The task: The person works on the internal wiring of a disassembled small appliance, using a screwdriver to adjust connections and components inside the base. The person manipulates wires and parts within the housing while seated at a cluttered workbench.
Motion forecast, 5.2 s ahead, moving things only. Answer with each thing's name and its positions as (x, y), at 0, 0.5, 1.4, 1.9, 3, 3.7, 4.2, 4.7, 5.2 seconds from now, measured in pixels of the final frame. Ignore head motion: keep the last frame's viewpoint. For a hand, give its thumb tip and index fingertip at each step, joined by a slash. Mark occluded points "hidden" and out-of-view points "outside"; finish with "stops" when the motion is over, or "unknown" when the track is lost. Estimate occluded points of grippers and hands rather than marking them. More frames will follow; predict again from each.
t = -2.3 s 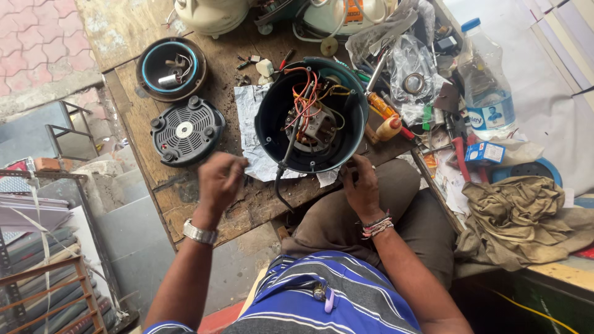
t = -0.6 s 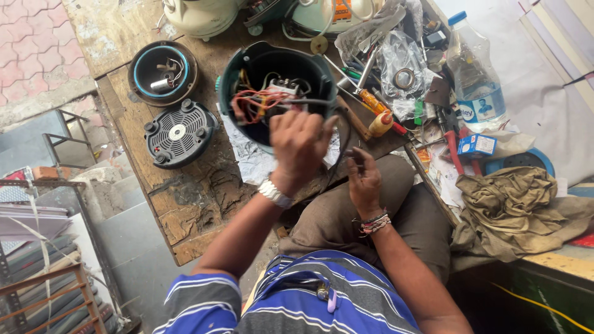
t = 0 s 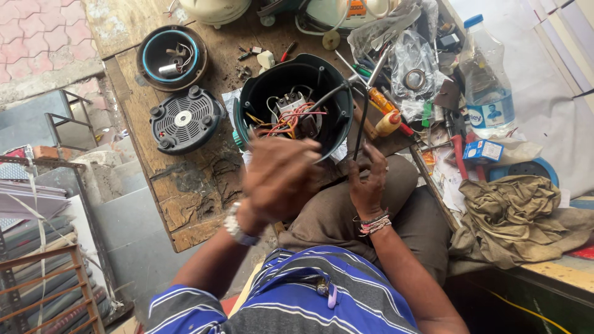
dark green appliance housing with motor and wires: (294, 109) (293, 104) (278, 102) (276, 101) (294, 102) (296, 103) (301, 102) (296, 96) (296, 100)
orange-handled screwdriver: (379, 98) (379, 98) (379, 98) (379, 98) (379, 98) (379, 98) (379, 98) (379, 98) (383, 85)
left hand: (306, 160)/(308, 153) (232, 74)/(238, 67) (237, 85)/(232, 67) (234, 83)/(225, 66) (255, 117)/(257, 111) (282, 128)/(273, 122) (278, 110)/(275, 112) (273, 80)/(273, 76) (268, 81)/(262, 80)
right hand: (349, 162)/(364, 147) (328, 176)/(327, 153) (329, 171)/(324, 158) (322, 175)/(314, 161) (331, 186)/(326, 178) (332, 187)/(326, 179) (333, 186)/(328, 178) (412, 98)/(419, 94) (390, 95)/(397, 76)

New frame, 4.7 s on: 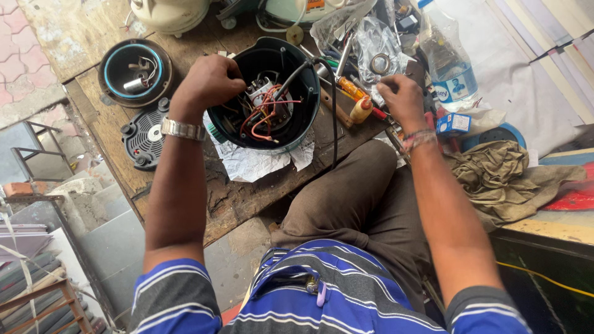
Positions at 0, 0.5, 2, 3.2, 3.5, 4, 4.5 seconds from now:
orange-handled screwdriver: (348, 87) (349, 76) (204, 43) (193, 53) (210, 56) (204, 61) (208, 62)
left hand: (240, 84)/(240, 80) (235, 85)/(230, 85) (257, 95)/(252, 87) (248, 92)/(246, 89) (238, 92)/(240, 90) stops
right hand: (379, 85)/(384, 81) (357, 86)/(362, 67) (217, 33)/outside outside/(191, 24) (220, 44)/(207, 31) (204, 44)/(199, 19) unknown

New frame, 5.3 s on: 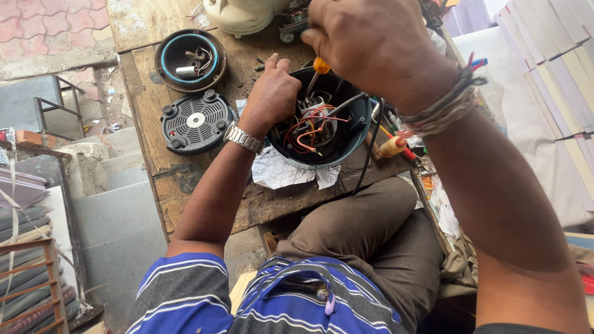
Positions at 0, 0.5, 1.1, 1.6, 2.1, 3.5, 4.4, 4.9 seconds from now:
orange-handled screwdriver: (321, 65) (322, 62) (322, 64) (326, 61) (335, 58) (376, 121) hidden hidden
left hand: (289, 96)/(295, 94) (289, 96)/(294, 95) (289, 95)/(295, 94) (290, 96)/(296, 95) (293, 97)/(300, 93) (307, 87)/(302, 83) stops
right hand: (310, 44)/(326, 29) (320, 58)/(308, 32) (314, 44)/(328, 28) (314, 48)/(305, 19) (334, 53)/(331, 23) (377, 133)/(376, 120) (320, 91)/(316, 84) (314, 95)/(314, 80)

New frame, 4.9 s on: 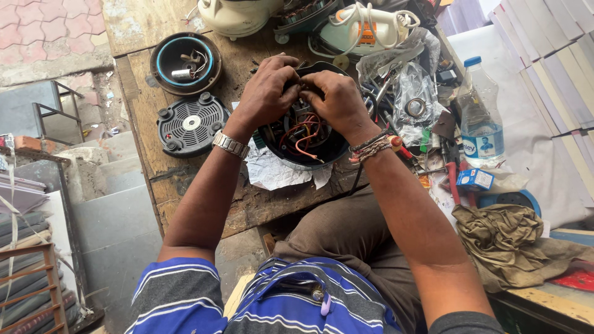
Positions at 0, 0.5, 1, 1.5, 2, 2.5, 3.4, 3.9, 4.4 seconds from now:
left hand: (298, 88)/(294, 84) (298, 89)/(293, 84) (285, 73)/(279, 72) (285, 75)/(278, 73) (284, 76)/(279, 74) (286, 79)/(279, 76) stops
right hand: (305, 93)/(304, 78) (309, 86)/(308, 75) (309, 90)/(304, 82) (306, 93)/(296, 90) (303, 97)/(297, 92) (300, 95)/(297, 92) (296, 102)/(297, 96) (301, 103)/(295, 97) (304, 97)/(301, 95)

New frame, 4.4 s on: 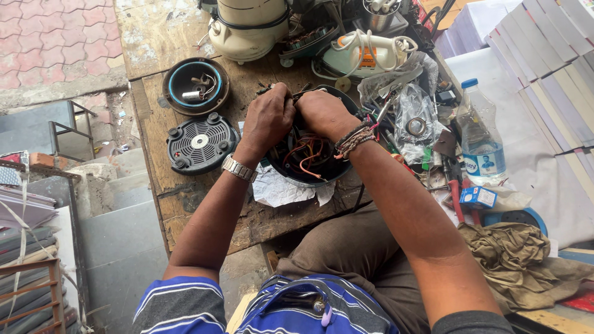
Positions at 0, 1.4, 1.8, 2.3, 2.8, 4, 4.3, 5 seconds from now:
right hand: (309, 116)/(306, 113) (297, 110)/(300, 104) (305, 114)/(296, 107) (302, 122)/(297, 116) (301, 121)/(298, 117) (304, 118)/(303, 114) stops

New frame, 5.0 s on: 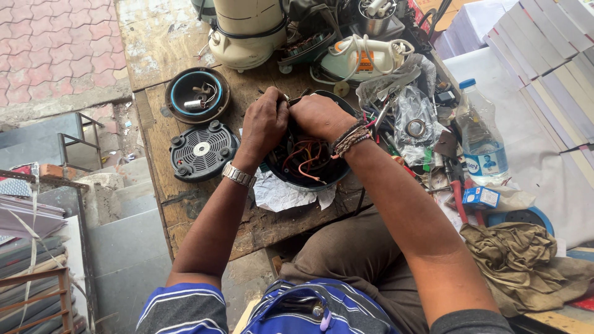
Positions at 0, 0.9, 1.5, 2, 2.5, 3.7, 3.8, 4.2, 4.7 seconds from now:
left hand: (286, 101)/(280, 100) (287, 103)/(280, 102) (289, 99)/(283, 101) (286, 98)/(281, 99) (287, 99)/(282, 99) (306, 121)/(302, 118) stops
right hand: (302, 118)/(301, 119) (304, 121)/(304, 121) (378, 88)/(375, 85) (356, 185)/(347, 173) (361, 176)/(349, 163) (299, 74)/(306, 38) (299, 75)/(306, 38) (296, 80)/(306, 33) (285, 85)/(287, 44)

